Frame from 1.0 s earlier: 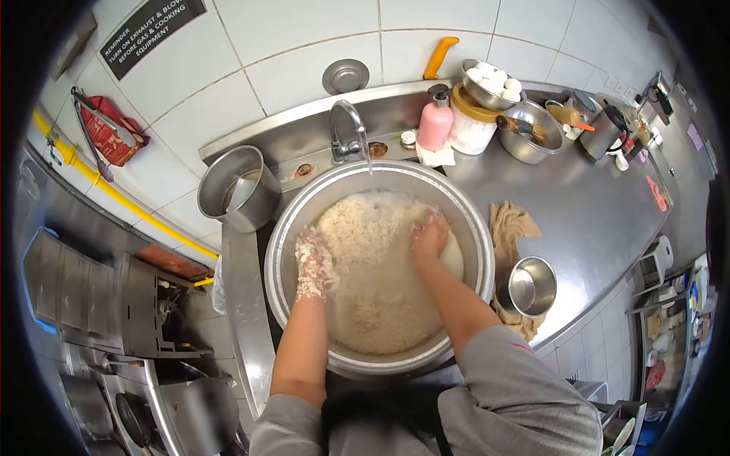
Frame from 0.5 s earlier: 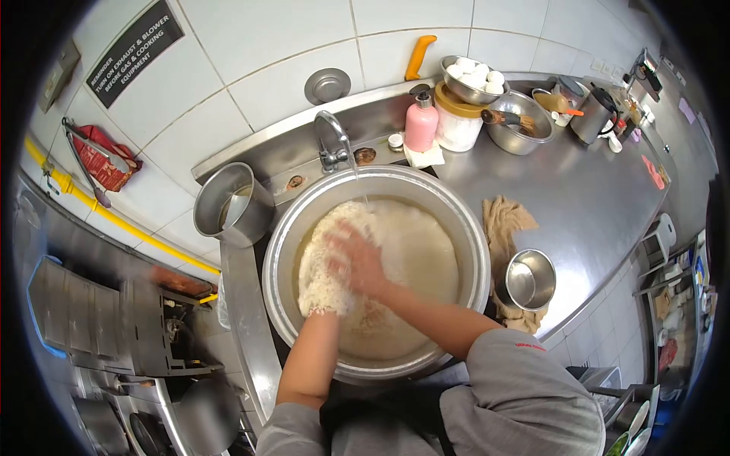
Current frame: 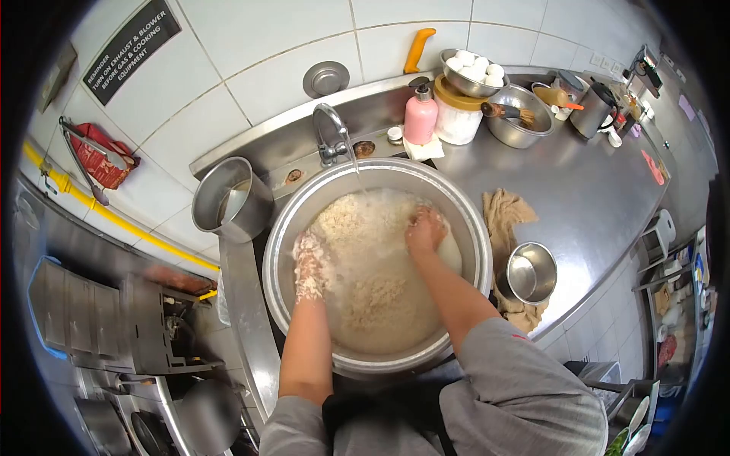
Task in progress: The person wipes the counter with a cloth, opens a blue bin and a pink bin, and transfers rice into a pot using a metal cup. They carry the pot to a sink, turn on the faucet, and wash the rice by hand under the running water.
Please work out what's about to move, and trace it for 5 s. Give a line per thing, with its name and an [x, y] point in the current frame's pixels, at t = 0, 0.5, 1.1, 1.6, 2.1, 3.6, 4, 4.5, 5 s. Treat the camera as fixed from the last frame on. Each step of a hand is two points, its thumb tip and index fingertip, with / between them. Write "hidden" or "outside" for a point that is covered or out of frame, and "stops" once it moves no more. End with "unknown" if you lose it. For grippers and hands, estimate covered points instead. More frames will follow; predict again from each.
white rice: [367, 262] [350, 257] [369, 265] [372, 270] [379, 275] [389, 284] [366, 276] [373, 284] [378, 282]
left hand: [320, 233]/[331, 235] [342, 241]/[346, 229] [346, 219]/[339, 205] [368, 331]/[374, 319] [371, 296]/[379, 293] [412, 306]/[420, 285] [351, 262]/[350, 222] [336, 316]/[334, 311] [385, 281]/[382, 279]
right hand: [396, 219]/[407, 212] [334, 251]/[339, 224] [355, 302]/[347, 280] [377, 256]/[370, 249] [336, 228]/[348, 215] [397, 231]/[400, 224] [389, 346]/[383, 342] [365, 306]/[356, 299] [372, 240]/[377, 234]

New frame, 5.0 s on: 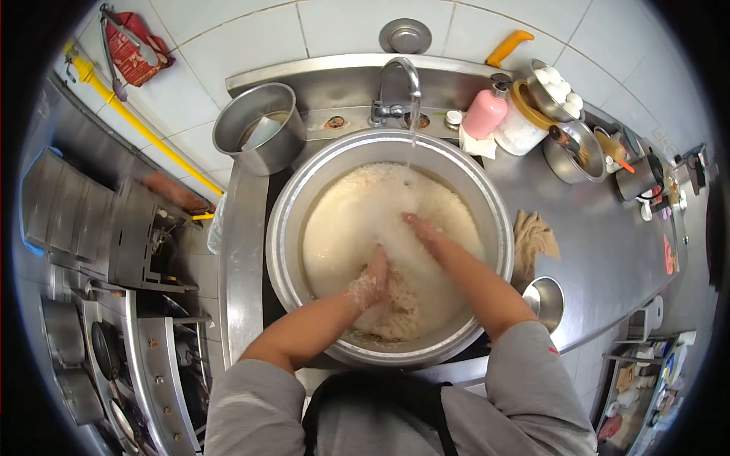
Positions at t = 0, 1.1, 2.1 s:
white rice: [388, 260] [386, 245] [389, 247]
left hand: [395, 262]/[391, 258] [358, 200]/[376, 216] [349, 207]/[348, 195]
right hand: [398, 216]/[402, 211] [384, 220]/[394, 206] [385, 322]/[365, 287]

